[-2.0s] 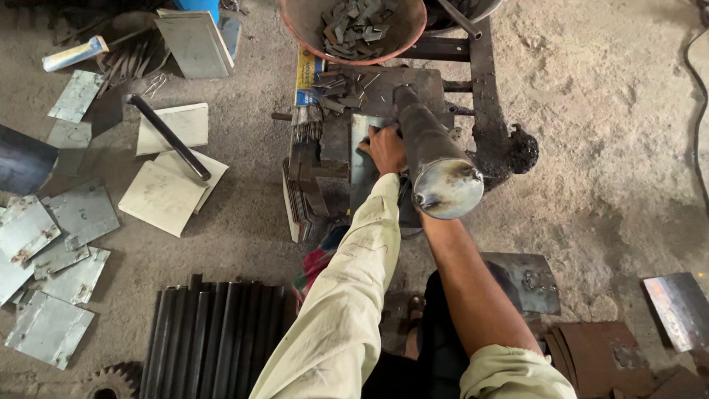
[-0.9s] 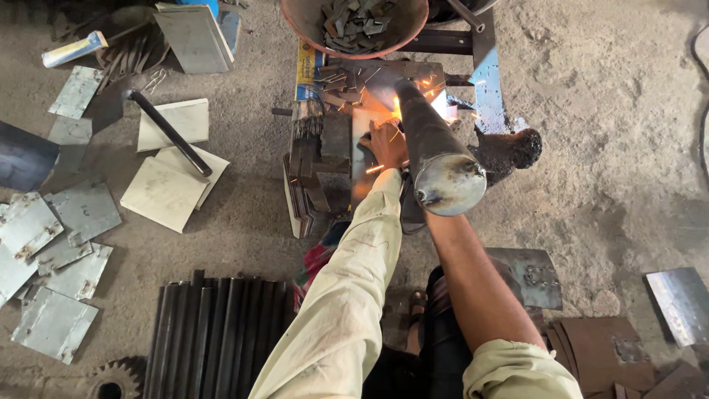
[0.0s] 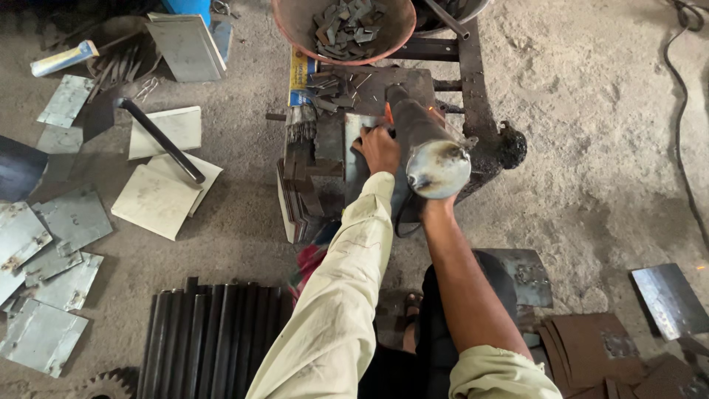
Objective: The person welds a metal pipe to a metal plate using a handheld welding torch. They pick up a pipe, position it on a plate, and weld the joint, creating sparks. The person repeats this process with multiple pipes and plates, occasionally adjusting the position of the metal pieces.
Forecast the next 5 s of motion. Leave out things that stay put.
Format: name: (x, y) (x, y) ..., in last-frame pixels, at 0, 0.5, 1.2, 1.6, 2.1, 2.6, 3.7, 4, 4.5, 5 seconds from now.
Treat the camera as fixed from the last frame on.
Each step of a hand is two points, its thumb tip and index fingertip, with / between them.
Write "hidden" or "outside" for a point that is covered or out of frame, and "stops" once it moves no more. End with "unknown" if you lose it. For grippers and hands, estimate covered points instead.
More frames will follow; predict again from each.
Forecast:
welding torch (electrode holder): (468, 145) (441, 179) (428, 162) (420, 161) (420, 158) (424, 156) (415, 163) (416, 164) (412, 162) (419, 173)
metal pipe with welded grey plate: (415, 133) (403, 138) (389, 143) (372, 136) (359, 139) (351, 136) (348, 132) (350, 133) (354, 136) (360, 136)
left hand: (394, 132)/(389, 128) (355, 182)/(338, 162) (341, 193)/(327, 182) (340, 194)/(328, 169) (343, 202)/(328, 189) (331, 198)/(316, 183) (328, 191)/(320, 179) (329, 192)/(323, 177) (329, 191)/(318, 184) (328, 191)/(324, 185)
right hand: (448, 160)/(446, 158) (424, 163)/(451, 165) (399, 167)/(444, 168) (390, 168)/(425, 162) (386, 168)/(422, 157) (397, 165)/(429, 159) (384, 174)/(420, 166) (383, 175)/(415, 163) (378, 177)/(413, 163) (413, 165)/(430, 169)

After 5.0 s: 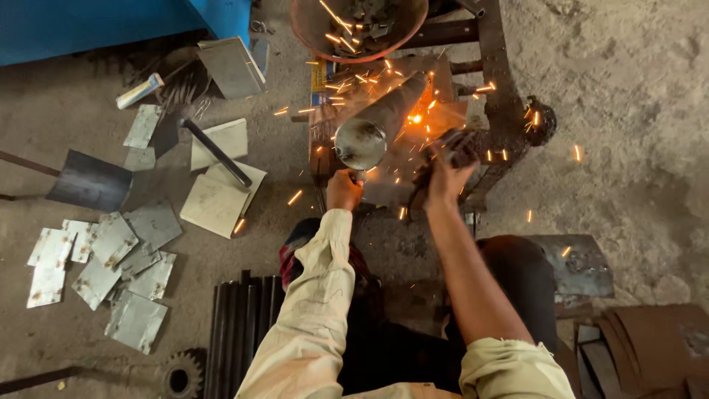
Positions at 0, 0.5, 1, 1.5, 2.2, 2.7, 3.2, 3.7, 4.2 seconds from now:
welding torch (electrode holder): (443, 150) (442, 143) (435, 140) (436, 135) (443, 138) (459, 154) (595, 272) (562, 336) (619, 348)
metal pipe with welded grey plate: (385, 120) (389, 113) (390, 116) (379, 118) (382, 118) (398, 110) (390, 119) (558, 214) outside
left hand: (359, 177)/(355, 172) (363, 178)/(350, 172) (365, 179)/(353, 173) (364, 180)/(359, 166) (369, 181)/(363, 167) (365, 167)/(357, 158) (372, 107)/(379, 97) (564, 261)/(571, 213) (652, 288)/(691, 234)
right hand: (435, 142)/(455, 143) (444, 129)/(457, 136) (433, 128)/(450, 136) (424, 127)/(446, 136) (435, 131)/(455, 138) (472, 139)/(461, 143) (630, 288)/(603, 274) (597, 350)/(568, 336) outside

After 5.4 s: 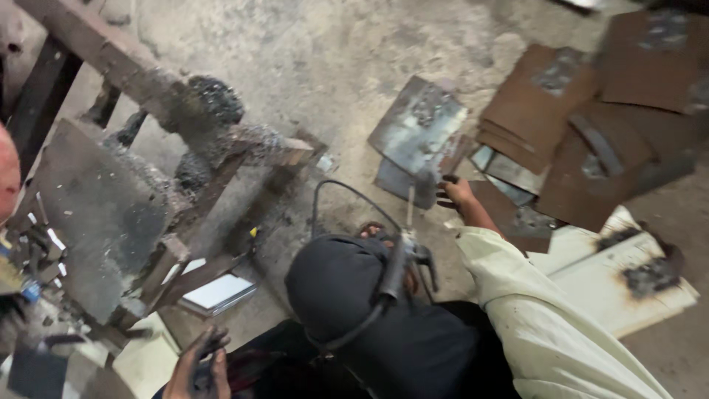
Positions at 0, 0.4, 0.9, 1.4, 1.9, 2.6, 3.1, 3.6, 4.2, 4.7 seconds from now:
rusty curved metal plate: (419, 126) (418, 124) (404, 204) (215, 193) outside (143, 299) (139, 309) (125, 307) stops
dark metal pipe: hidden hidden hidden hidden hidden hidden hidden outside (306, 395) (316, 385)
left hand: (213, 347)/(207, 327) (220, 347)/(211, 328) (200, 347)/(188, 326) (226, 365)/(188, 345) (185, 355)/(183, 326) (189, 321)/(170, 322) outside outside (311, 392)/outside (320, 386)/(308, 389)
right hand: (438, 182)/(438, 174) (409, 162)/(410, 163) (401, 154)/(402, 155) (263, 211)/(263, 202) outside (208, 296)/(221, 290) (196, 291)/(216, 297) outside outside outside

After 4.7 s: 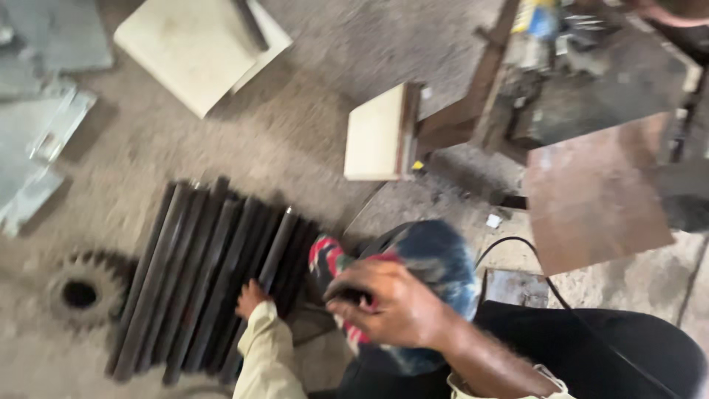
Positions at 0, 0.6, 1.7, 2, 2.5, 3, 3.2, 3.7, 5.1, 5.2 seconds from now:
dark metal pipe: (264, 283) (331, 47) outside outside (655, 202) (600, 200) (605, 194) (624, 181) (656, 161) (657, 159)
left hand: (267, 289)/(249, 274) (343, 145)/(311, 116) outside outside (659, 246)/(648, 176) (636, 220)/(601, 167) (626, 213)/(606, 138) (635, 213)/(615, 135) (645, 215)/(641, 132) (645, 214)/(640, 132)
right hand: (331, 312)/(332, 294) (453, 308)/(444, 301) (538, 315)/(527, 310) (586, 304)/(574, 292) (518, 353)/(525, 297) (573, 348)/(545, 299) (550, 362)/(542, 310) outside (603, 378)/(611, 339) (593, 374)/(594, 336)

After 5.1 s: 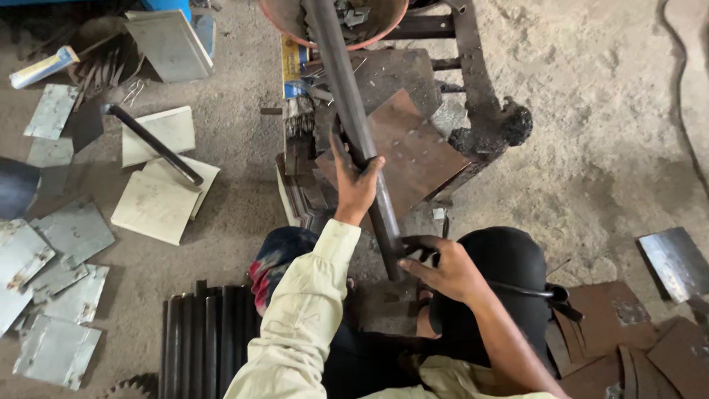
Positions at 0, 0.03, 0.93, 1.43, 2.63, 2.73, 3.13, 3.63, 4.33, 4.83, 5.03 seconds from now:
welding torch (electrode holder): (561, 300) (561, 300) (561, 300) (561, 300) (561, 300) (561, 300) (561, 300) (561, 300) (545, 283) (541, 147) (525, 135)
dark metal pipe: (356, 131) (356, 130) (305, 135) (318, 135) (323, 140) (323, 141) (324, 142) (326, 141) (325, 143) (330, 141) (322, 140)
left hand: (379, 159)/(336, 123) (379, 159)/(336, 122) (410, 126)/(398, 113) (410, 126)/(400, 110) (412, 125)/(399, 110) (415, 127)/(401, 110) (412, 125)/(402, 112) (408, 123)/(398, 109) (408, 127)/(400, 120) stops
right hand: (403, 264)/(407, 239) (401, 266)/(404, 244) (434, 124)/(451, 98) (433, 131)/(447, 105) (443, 127)/(452, 105) (442, 126)/(451, 104) (519, 160)/(535, 162) (573, 311)/(572, 325) (572, 280)/(541, 274) (544, 155)/(539, 149) (488, 148)/(532, 140)

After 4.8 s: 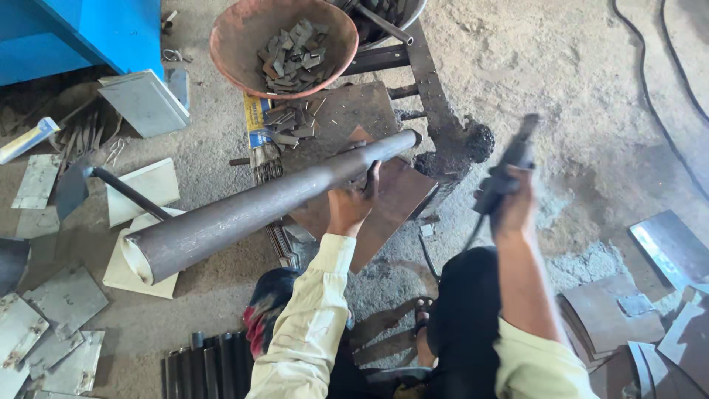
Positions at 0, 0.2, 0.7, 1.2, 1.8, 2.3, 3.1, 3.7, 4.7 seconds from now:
welding torch (electrode holder): (507, 166) (494, 153) (486, 147) (489, 148) (491, 146) (481, 157) (459, 156) (437, 156) (434, 158)
dark metal pipe: (297, 188) (290, 187) (285, 185) (288, 188) (286, 188) (283, 188) (285, 192) (284, 194) (279, 192)
left hand: (375, 160)/(365, 151) (376, 160)/(364, 153) (368, 157)/(354, 146) (372, 158)/(360, 147) (370, 158)/(353, 145) (371, 160)/(358, 144) (369, 174)/(359, 165) (371, 163)/(358, 152) (370, 161)/(363, 157)
right hand: (517, 168)/(512, 161) (463, 164)/(506, 150) (454, 169)/(498, 146) (454, 172)/(507, 151) (459, 166)/(500, 150) (472, 161)/(492, 160) (428, 175)/(452, 146) (427, 189)/(450, 148) (425, 188)/(444, 152)

